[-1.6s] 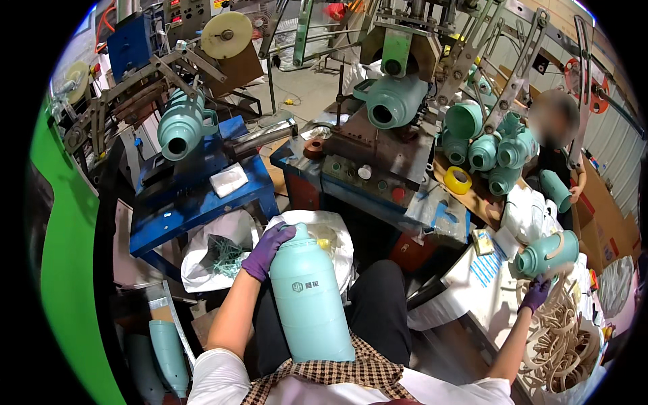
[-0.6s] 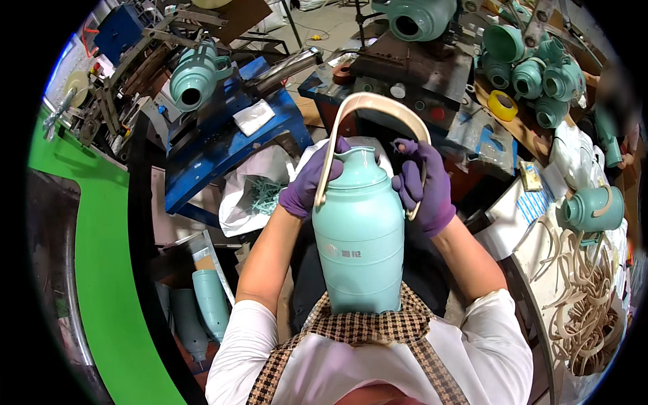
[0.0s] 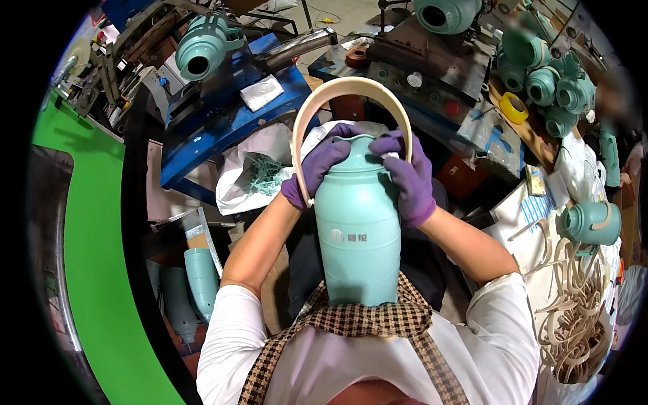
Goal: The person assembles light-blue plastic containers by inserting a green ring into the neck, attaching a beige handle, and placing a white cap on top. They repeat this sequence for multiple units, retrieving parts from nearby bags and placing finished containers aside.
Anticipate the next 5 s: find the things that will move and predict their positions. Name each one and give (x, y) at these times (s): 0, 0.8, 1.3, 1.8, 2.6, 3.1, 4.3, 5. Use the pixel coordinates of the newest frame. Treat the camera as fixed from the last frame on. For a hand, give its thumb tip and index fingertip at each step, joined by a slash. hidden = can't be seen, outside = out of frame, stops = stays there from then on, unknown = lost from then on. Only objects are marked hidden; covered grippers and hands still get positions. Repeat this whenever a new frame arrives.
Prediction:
light-blue plastic container: (357, 225) (405, 223) hidden hidden (587, 228) stops
light-blue plastic container: (201, 282) (201, 282) (201, 282) (201, 282) (275, 232) (268, 202) (269, 231) (266, 226)
beige curved handle: (352, 87) (470, 185) hidden hidden hidden hidden hidden hidden
white ring: hidden hidden hidden hidden hidden hidden (276, 239) (305, 236)
left hand: (342, 141)/(359, 132) (382, 231)/(392, 207) (276, 237)/(277, 235) (213, 316)/(220, 311) (297, 250)/(269, 218) (300, 221)/(293, 193) (297, 243)/(244, 200) (306, 237)/(290, 186)
right hand: (388, 168)/(379, 155) (419, 148)/(407, 137) (572, 189)/(574, 185) (531, 151)/(534, 139) (298, 268)/(281, 250) (317, 248)/(301, 230) (287, 250)/(277, 243) (308, 236)/(297, 230)

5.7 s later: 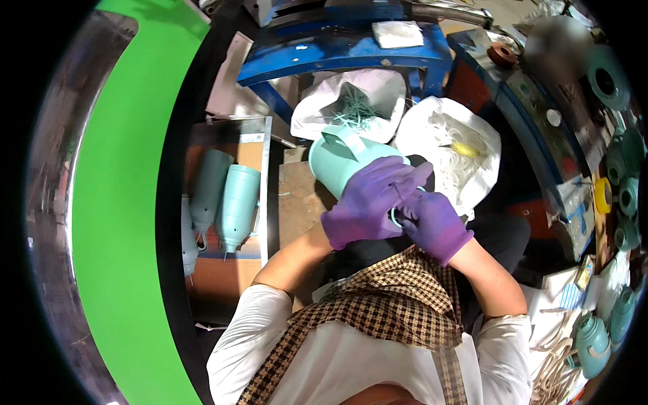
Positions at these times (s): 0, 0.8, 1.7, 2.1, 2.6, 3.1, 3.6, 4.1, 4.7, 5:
light-blue plastic container: outside outside outside outside outside (462, 147) (436, 234) (461, 249) (378, 79) (556, 52)
light-blue plastic container: (610, 77) (610, 77) (610, 77) (610, 77) (610, 77) (610, 77) (610, 77) (610, 77) (587, 85) (490, 272)
light-blue plastic container: (356, 172) (374, 167) (413, 184) (407, 179) (329, 176) (281, 26) outside outside stops
small blue sticker: hidden hidden (471, 155) (435, 140) (314, 122) hidden hidden hidden hidden hidden
left hand: (408, 215)/(426, 171) (376, 252)/(401, 271) (391, 277)/(413, 280) (383, 281)/(411, 289) (305, 269)/(284, 217) (264, 90)/(229, 57) outside (487, 256)/(542, 192) (277, 115)/(270, 99) (506, 49)/(481, 19)
right hand: (406, 219)/(398, 210) (560, 301)/(564, 303) (484, 162)/(484, 164) (438, 141)/(459, 111) (361, 48)/(361, 4) (493, 223)/(512, 205) (480, 251)/(494, 246) (527, 220)/(561, 168) (570, 129)/(579, 109) (531, 317)/(537, 307)

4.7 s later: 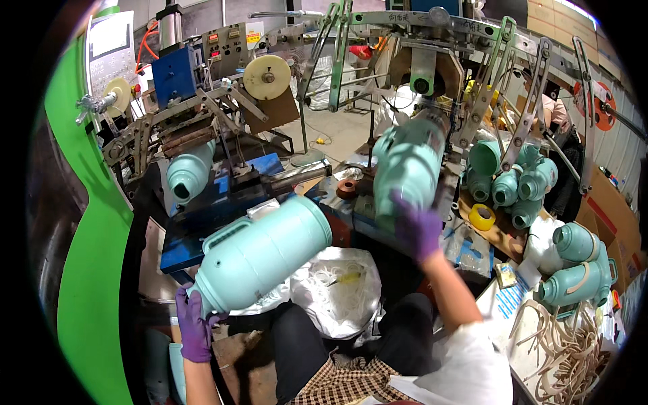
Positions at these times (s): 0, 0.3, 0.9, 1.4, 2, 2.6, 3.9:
light-blue plastic container: (261, 255) (373, 169) (432, 134) (444, 139) (427, 142) stops
light-blue plastic container: (409, 170) (406, 344) (392, 349) (400, 344) (387, 316) (361, 328) (347, 333)
beige curved handle: hidden hidden hidden hidden hidden (454, 239) (349, 235)
left hand: (204, 292)/(197, 281) (330, 199)/(312, 185) (431, 157)/(412, 135) (451, 174)/(437, 146) (367, 257)/(376, 247) (348, 262)/(360, 259) (346, 274)/(351, 275)
right hand: (406, 214)/(404, 196) (468, 345)/(466, 336) (443, 359)/(433, 344) (439, 346)/(433, 313) (539, 305)/(549, 295) (483, 283)/(481, 275) (409, 252)/(372, 245)

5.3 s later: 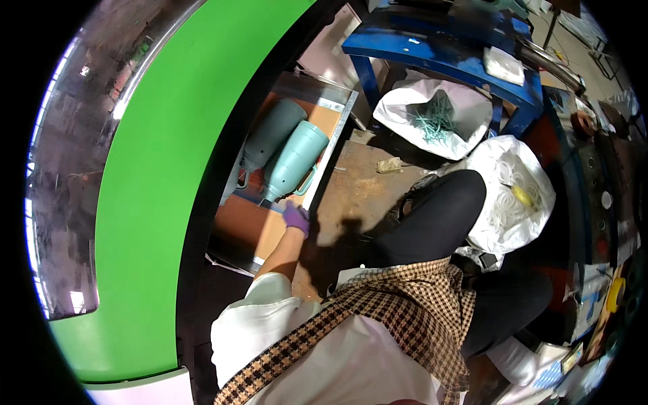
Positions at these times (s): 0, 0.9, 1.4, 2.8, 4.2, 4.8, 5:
light-blue plastic container: (296, 160) (396, 175) (418, 177) (423, 176) (476, 200) (479, 205) (486, 211)
small blue sticker: hidden hidden hidden hidden hidden (556, 298) (533, 204)
left hand: (291, 195)/(299, 195) (401, 200)/(399, 157) (441, 242)/(466, 217) (436, 213)/(440, 144) (418, 254)/(437, 270) (414, 269)/(433, 280) (422, 279)/(440, 291)

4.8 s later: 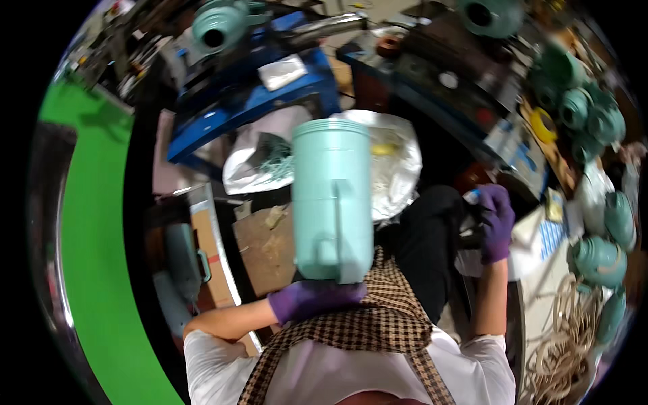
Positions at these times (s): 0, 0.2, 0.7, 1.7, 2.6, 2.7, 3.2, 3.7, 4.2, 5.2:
light-blue plastic container: (491, 15) (491, 15) (491, 15) (491, 15) (491, 15) (491, 15) (495, 6) (426, 252) (406, 256) (350, 215)
light-blue plastic container: (223, 24) (223, 24) (223, 24) (281, 120) (311, 266) (309, 275) (263, 131) (448, 12) outside (486, 10)
light-blue plastic container: (332, 200) (331, 205) (310, 207) (154, 153) (209, 29) stops
small blue sticker: (471, 195) (358, 163) (337, 157) hidden hidden hidden hidden hidden hidden hidden
left hand: (335, 287)/(356, 281) (343, 291)/(363, 288) (332, 307)/(349, 293) (170, 220)/(143, 199) (368, 237)/(431, 155) (350, 269)/(405, 194) (180, 176)/(172, 157) (396, 43)/(375, 24) (490, 20)/outside (356, 130)/(366, 123)
right hand: (480, 199)/(481, 193) (371, 160)/(372, 161) (339, 158)/(348, 129) (366, 189)/(371, 162) (368, 227)/(383, 159) (369, 229)/(380, 151) (484, 29)/(499, 4) (510, 285)/(518, 260) (461, 287)/(455, 255) (543, 315)/(561, 321)

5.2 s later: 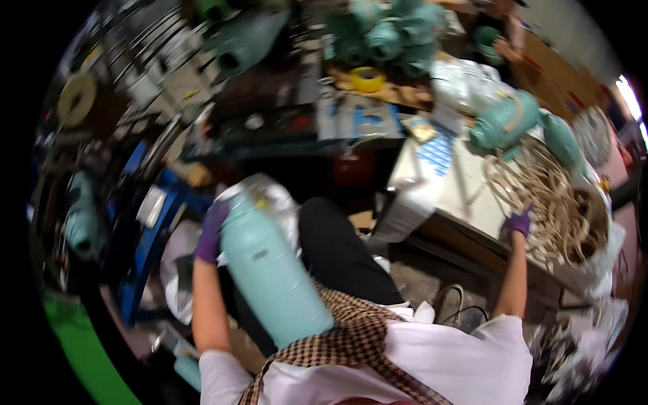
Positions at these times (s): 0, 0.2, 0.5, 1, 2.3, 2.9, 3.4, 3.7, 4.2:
light-blue plastic container: (271, 271) (269, 271) (257, 273) (219, 302) (212, 283) (519, 99) (503, 118) (481, 141) (371, 240)
light-blue plastic container: (187, 371) (187, 371) (187, 371) (187, 371) (187, 371) (187, 371) (187, 371) (179, 380) (203, 338)
beige curved handle: hidden (525, 193) (334, 99) (203, 296) (299, 218) hidden hidden hidden hidden
left hand: (224, 209)/(231, 198) (234, 206)/(239, 201) (235, 216)/(235, 204) (214, 239)/(216, 224) (260, 286)/(258, 253) (217, 309)/(221, 303) (233, 397)/(243, 387) (210, 398)/(215, 399) (238, 335)/(202, 327)
right hand: (512, 213)/(533, 202) (535, 197)/(551, 194) (412, 160)/(397, 147) (260, 294)/(234, 291) (267, 203)/(251, 196) (495, 119)/(491, 113) (374, 136)/(366, 127) (317, 191)/(308, 187) (249, 345)/(223, 337)

